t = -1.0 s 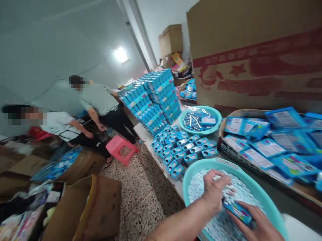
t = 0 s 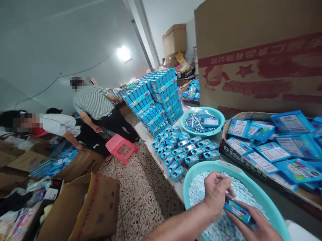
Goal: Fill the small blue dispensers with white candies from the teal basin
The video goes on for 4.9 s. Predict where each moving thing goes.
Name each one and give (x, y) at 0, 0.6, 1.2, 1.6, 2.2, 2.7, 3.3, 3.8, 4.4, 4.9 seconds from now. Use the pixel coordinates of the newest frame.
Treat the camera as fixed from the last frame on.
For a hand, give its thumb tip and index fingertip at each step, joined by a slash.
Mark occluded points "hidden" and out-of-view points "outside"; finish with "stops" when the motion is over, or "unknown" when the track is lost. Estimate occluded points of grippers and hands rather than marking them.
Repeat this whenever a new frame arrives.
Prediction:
small blue dispenser: hidden (239, 209) (287, 233) (260, 221) (239, 211) (237, 209) (240, 203) (241, 209) (231, 196) (274, 226)
left hand: (232, 176)/(229, 180) (233, 177)/(234, 182) (249, 211)/(244, 206) (226, 180)/(223, 188) (231, 174)/(228, 180) (234, 174)/(231, 183) (229, 168)/(230, 180) (230, 171)/(229, 183) (220, 166)/(219, 178) (223, 166)/(222, 174)

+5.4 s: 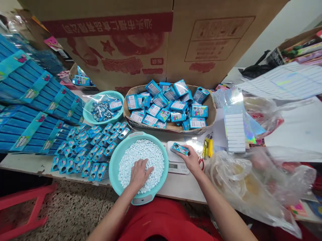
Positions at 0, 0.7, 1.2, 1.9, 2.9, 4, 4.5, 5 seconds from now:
small blue dispenser: (180, 150) (179, 149) (179, 149) (159, 155) (164, 155) (180, 149) stops
left hand: (151, 167)/(148, 160) (149, 167)/(148, 167) (146, 163)/(145, 160) (142, 144)/(149, 145) (155, 152)/(154, 149) (149, 161)/(149, 159) (149, 169)/(151, 167) (152, 162)/(151, 159)
right hand: (178, 151)/(181, 146) (194, 167)/(195, 163) (189, 163)/(192, 158) (158, 158)/(159, 152) (162, 159)/(163, 152) (188, 172)/(187, 169) (175, 178)/(175, 176) (177, 152)/(181, 147)

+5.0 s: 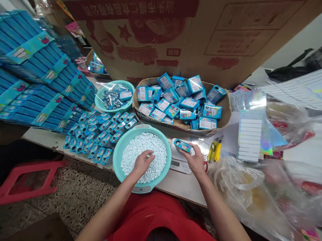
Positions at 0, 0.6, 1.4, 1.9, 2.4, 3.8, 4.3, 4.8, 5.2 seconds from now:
small blue dispenser: (183, 146) (169, 152) (142, 150) (41, 149) (63, 143) stops
small blue dispenser: hidden hidden hidden hidden hidden (165, 150) (157, 156) (157, 160) (146, 159)
left hand: (154, 154)/(154, 152) (162, 150)/(161, 147) (141, 155)/(141, 144) (41, 149)/(35, 148) (55, 142)/(52, 143) unknown
right hand: (182, 148)/(186, 144) (167, 155)/(169, 149) (163, 153)/(168, 144) unknown

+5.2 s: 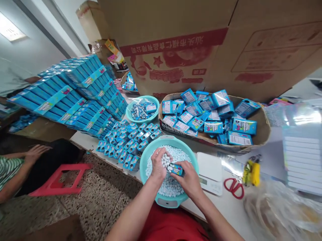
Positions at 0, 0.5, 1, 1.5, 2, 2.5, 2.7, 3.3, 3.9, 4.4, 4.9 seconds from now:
small blue dispenser: (176, 169) (175, 169) (173, 167) (175, 164) (177, 165) (189, 164) (186, 162) (178, 163) (175, 162) stops
left hand: (165, 148)/(165, 153) (166, 147)/(166, 151) (165, 147)/(166, 151) (166, 146)/(167, 150) (169, 147)/(171, 150) (179, 162)/(178, 158) (181, 168)/(180, 168) (163, 146)/(163, 151) (165, 143)/(165, 148) (166, 144)/(166, 148) (170, 146)/(169, 149)
right hand: (171, 172)/(174, 165) (170, 169)/(172, 163) (168, 168)/(170, 161) (170, 166)/(172, 159) (171, 164)/(173, 159) (186, 165)/(189, 159) (184, 164)/(188, 158) (175, 166)/(178, 160) (171, 165)/(173, 159) stops

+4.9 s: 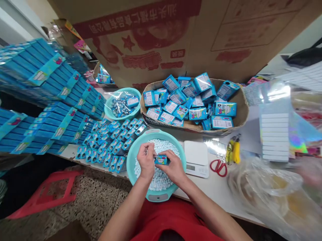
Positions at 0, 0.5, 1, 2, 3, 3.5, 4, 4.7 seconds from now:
small blue dispenser: (161, 160) (199, 156) (200, 152) (200, 152) (190, 156) (203, 152) stops
left hand: (153, 143)/(153, 147) (159, 153)/(157, 150) (162, 161)/(160, 157) (162, 153)/(160, 156) (165, 149)/(168, 149) (171, 125)/(169, 121) (171, 110)/(171, 108) (159, 152)/(155, 149)
right hand: (157, 164)/(158, 156) (194, 159)/(199, 151) (210, 159)/(214, 153) (200, 155)/(205, 149) (191, 160)/(193, 153) (207, 157)/(215, 147) (221, 173)/(223, 166) (179, 190)/(179, 179)

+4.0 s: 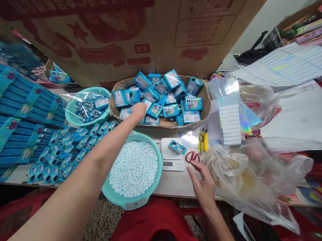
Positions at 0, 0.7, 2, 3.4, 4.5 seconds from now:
small blue dispenser: hidden (154, 189) (137, 169) (133, 168) (136, 169)
left hand: (143, 110)/(143, 108) (135, 156)/(131, 154) (117, 151)/(121, 153) (110, 149)/(118, 150) (114, 156)/(117, 157)
right hand: (190, 168)/(192, 161) (150, 197)/(151, 183) (132, 174)/(132, 165) (130, 173)/(132, 164) (134, 172)/(133, 164)

